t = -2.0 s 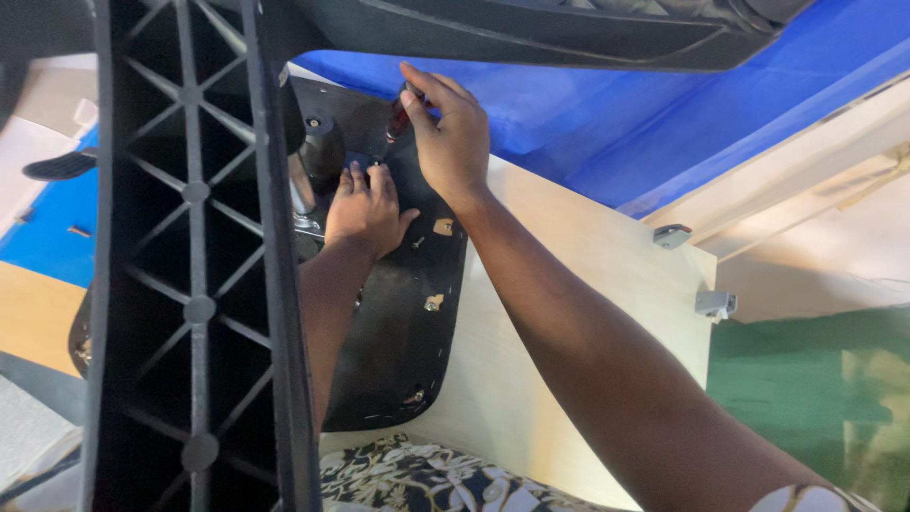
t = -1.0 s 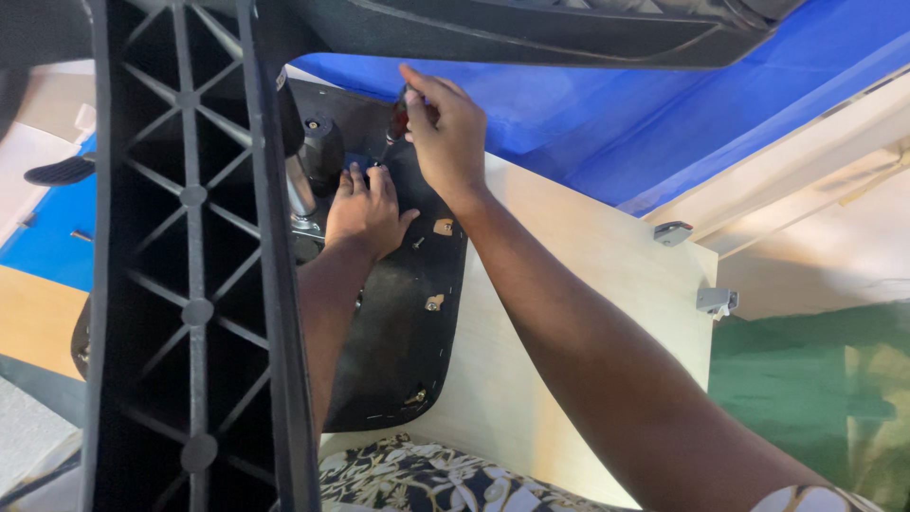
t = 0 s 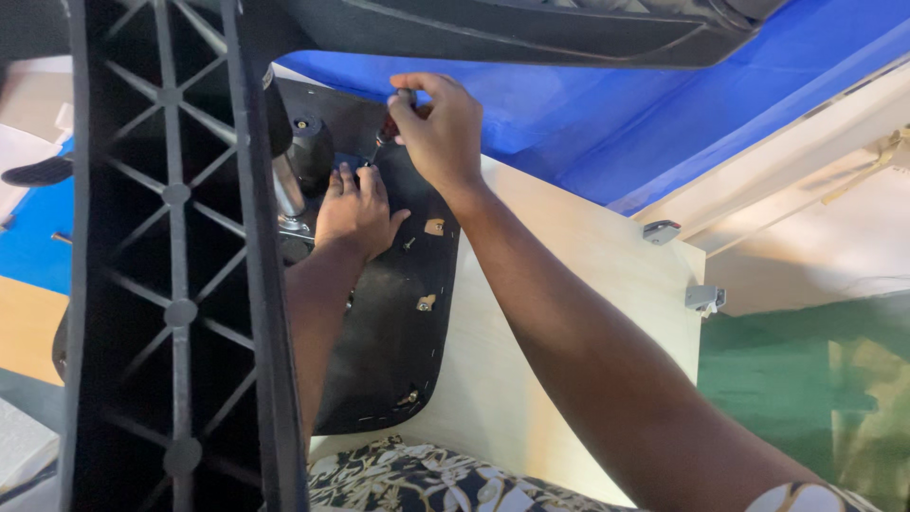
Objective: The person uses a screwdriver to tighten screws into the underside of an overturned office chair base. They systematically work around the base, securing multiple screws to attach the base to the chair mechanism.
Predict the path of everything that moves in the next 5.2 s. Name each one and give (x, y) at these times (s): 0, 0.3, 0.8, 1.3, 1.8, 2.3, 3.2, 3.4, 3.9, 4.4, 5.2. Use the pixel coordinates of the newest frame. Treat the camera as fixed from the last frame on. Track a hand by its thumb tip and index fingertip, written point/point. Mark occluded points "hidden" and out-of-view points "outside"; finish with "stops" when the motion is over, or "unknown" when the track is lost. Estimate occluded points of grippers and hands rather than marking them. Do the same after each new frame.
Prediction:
right hand: (393, 92)/(394, 83) (378, 91)/(389, 90) (374, 89)/(385, 90) (366, 94)/(370, 81) (363, 96)/(374, 91) (365, 99)/(406, 100) (372, 98)/(417, 107) (380, 98)/(399, 93) (396, 108)/(420, 101) (394, 150)/(397, 123) (374, 115)/(409, 111)

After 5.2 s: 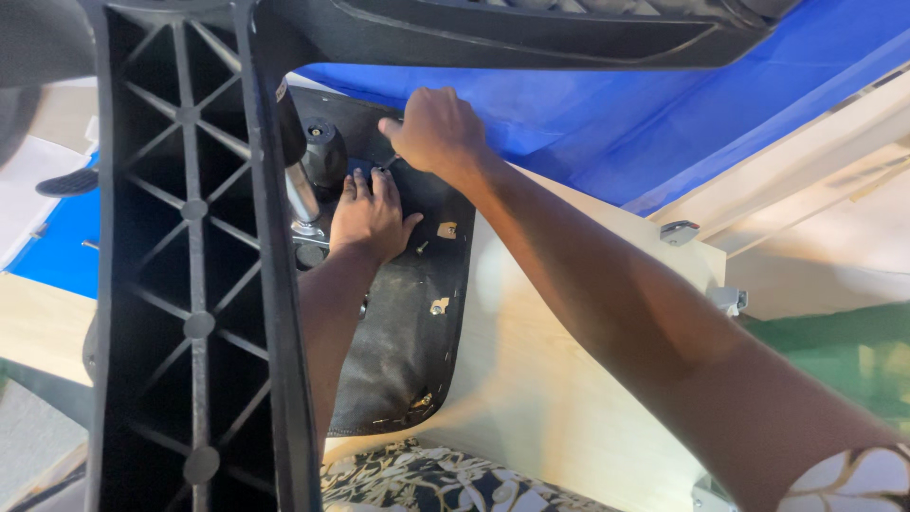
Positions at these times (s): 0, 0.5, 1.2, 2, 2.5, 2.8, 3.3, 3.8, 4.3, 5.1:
red and black screwdriver: (397, 154) (399, 144) (397, 141) (400, 143) (407, 138) (399, 144) (405, 138) (401, 142) (394, 151) (402, 142)
right hand: (387, 127)/(421, 123) (397, 125)/(416, 117) (395, 132)/(414, 103) (398, 119)/(430, 113) (411, 142)/(412, 109) (393, 120)/(424, 114) (412, 136)/(416, 116) (406, 140)/(409, 101) (396, 120)/(419, 120) (395, 103)/(429, 115)

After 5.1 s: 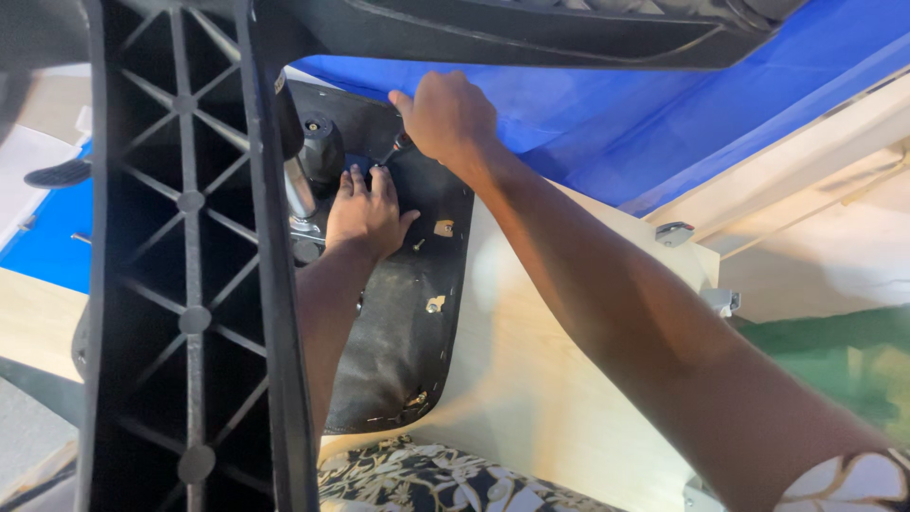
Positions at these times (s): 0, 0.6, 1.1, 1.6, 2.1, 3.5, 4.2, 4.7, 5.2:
right hand: (396, 101)/(429, 113) (398, 123)/(420, 119) (403, 123)/(395, 100) (396, 121)/(425, 112) (385, 122)/(409, 115) (401, 119)/(425, 106) (393, 110)/(420, 99) (410, 127)/(417, 94) (399, 114)/(411, 70)

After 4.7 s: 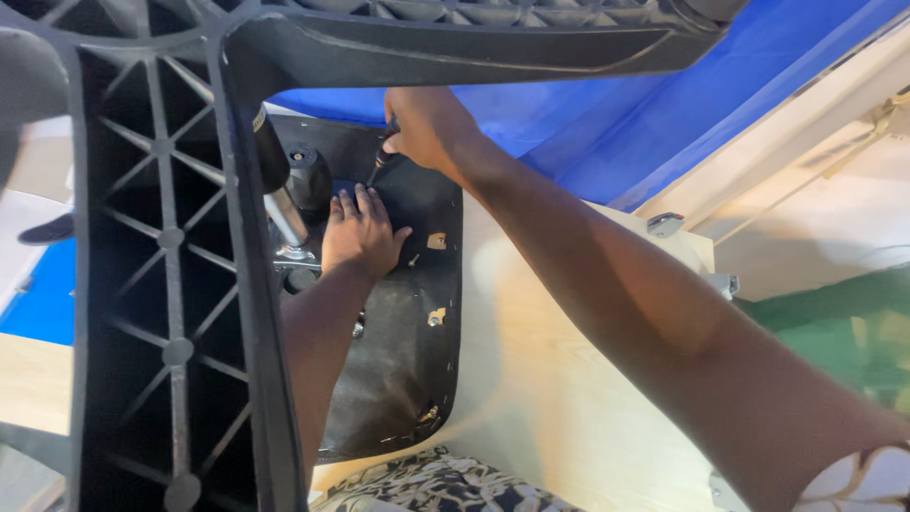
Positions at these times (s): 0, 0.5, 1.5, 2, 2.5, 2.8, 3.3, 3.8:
right hand: (390, 150)/(393, 117) (378, 139)/(384, 96) (401, 153)/(403, 123) (385, 146)/(401, 114) (374, 127)/(402, 124) (386, 155)/(384, 105) (385, 129)/(411, 129) (388, 156)/(389, 131)

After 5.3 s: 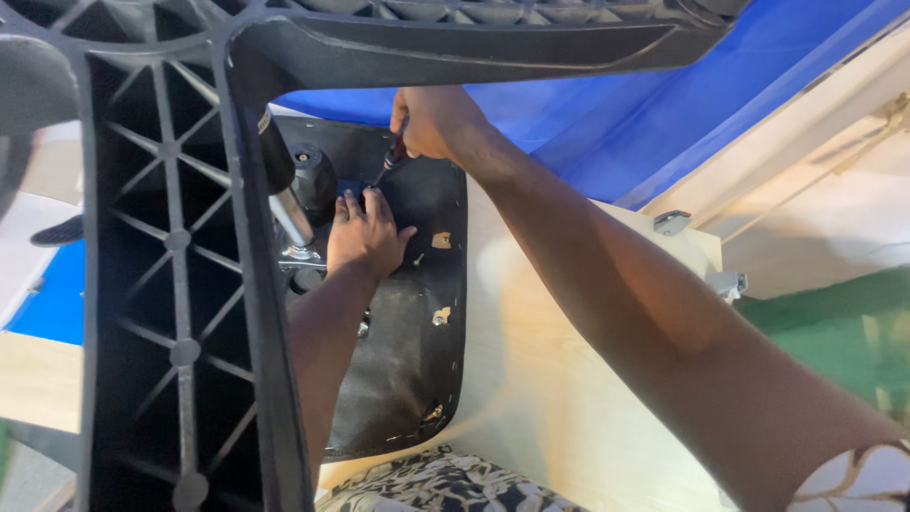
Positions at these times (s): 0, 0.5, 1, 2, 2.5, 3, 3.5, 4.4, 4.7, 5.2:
red and black screwdriver: (394, 155) (390, 152) (391, 157) (391, 149) (386, 149) (393, 148) (386, 147) (389, 157) (400, 161) (480, 185)
right hand: (409, 152)/(396, 125) (393, 151)/(391, 121) (389, 124)/(417, 128) (399, 142)/(394, 119) (369, 113)/(403, 105) (396, 143)/(402, 116) (387, 134)/(382, 103) (388, 148)/(404, 125) (402, 135)/(436, 136) (484, 179)/(496, 179)

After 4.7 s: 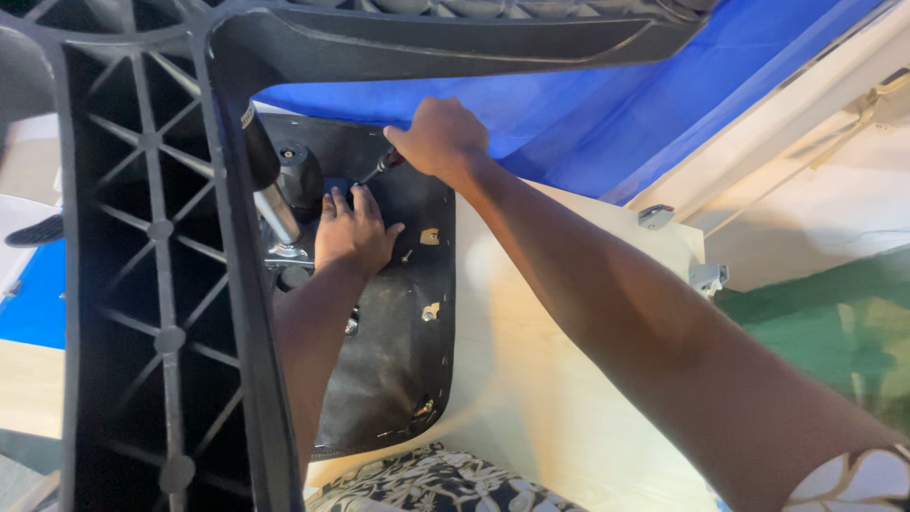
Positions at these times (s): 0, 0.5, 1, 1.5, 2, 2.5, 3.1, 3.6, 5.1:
red and black screwdriver: (388, 159) (469, 184) (468, 224) (447, 220) (451, 240) (448, 317) (434, 319) (432, 316) (428, 376)
left hand: (400, 226)/(360, 186) (396, 231)/(359, 190) (423, 246)/(421, 238) (421, 246)/(420, 239) (416, 263)/(410, 248) (418, 320)/(414, 302) (423, 316)/(419, 303) (424, 316)/(415, 296) (408, 376)/(407, 366)
right hand: (389, 133)/(425, 134) (473, 178)/(486, 178) (468, 222)/(482, 211) (445, 210)/(466, 189) (455, 248)/(460, 235) (456, 323)/(460, 310) (444, 324)/(450, 319) (441, 307)/(452, 289) (428, 383)/(443, 370)

